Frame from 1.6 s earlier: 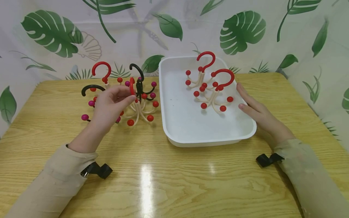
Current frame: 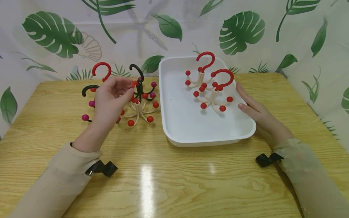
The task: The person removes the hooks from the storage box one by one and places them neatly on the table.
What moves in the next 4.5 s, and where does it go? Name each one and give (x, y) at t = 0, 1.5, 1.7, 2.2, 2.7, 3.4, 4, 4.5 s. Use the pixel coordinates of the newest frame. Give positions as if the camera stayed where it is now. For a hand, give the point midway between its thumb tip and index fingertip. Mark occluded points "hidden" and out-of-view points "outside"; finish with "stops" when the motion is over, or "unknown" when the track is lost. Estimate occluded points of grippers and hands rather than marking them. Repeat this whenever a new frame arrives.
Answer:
beige multi-arm hook with red top and red ball tips: (215, 93) (215, 93) (215, 93) (215, 93) (215, 93) (216, 94) (216, 100) (222, 99)
left hand: (142, 88) (206, 77) (213, 76) (221, 72) (218, 75) (219, 81) (223, 84) (232, 82)

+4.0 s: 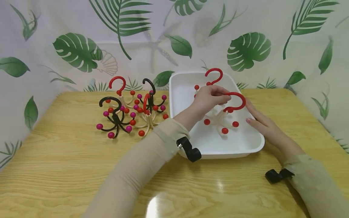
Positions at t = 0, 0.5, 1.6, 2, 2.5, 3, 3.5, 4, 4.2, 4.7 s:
beige multi-arm hook with red top and red ball tips: (224, 113) (230, 111) (168, 125) (133, 139) (113, 144) (114, 145) (111, 144) stops
left hand: (230, 97) (240, 96) (175, 102) (141, 114) (121, 122) (120, 125) (117, 124) (115, 124) (114, 123) (114, 114)

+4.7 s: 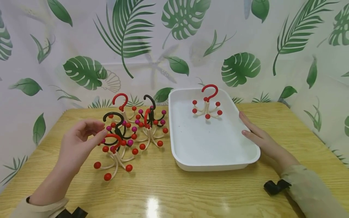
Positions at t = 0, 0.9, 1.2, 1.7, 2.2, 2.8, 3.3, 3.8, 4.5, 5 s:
left hand: (117, 126) (181, 109) (193, 106) (203, 102) (207, 98) (211, 95) (204, 91) (207, 94) (210, 96) (210, 95)

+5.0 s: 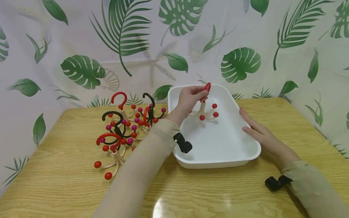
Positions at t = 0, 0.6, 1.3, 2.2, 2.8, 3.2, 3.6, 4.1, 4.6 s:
beige multi-arm hook with red top and red ball tips: (203, 104) (210, 101) (198, 115) (160, 137) (149, 144) (148, 147) (147, 148) (148, 150) (150, 152)
left hand: (210, 92) (216, 89) (200, 97) (161, 122) (150, 129) (147, 132) (147, 134) (149, 135) (150, 136)

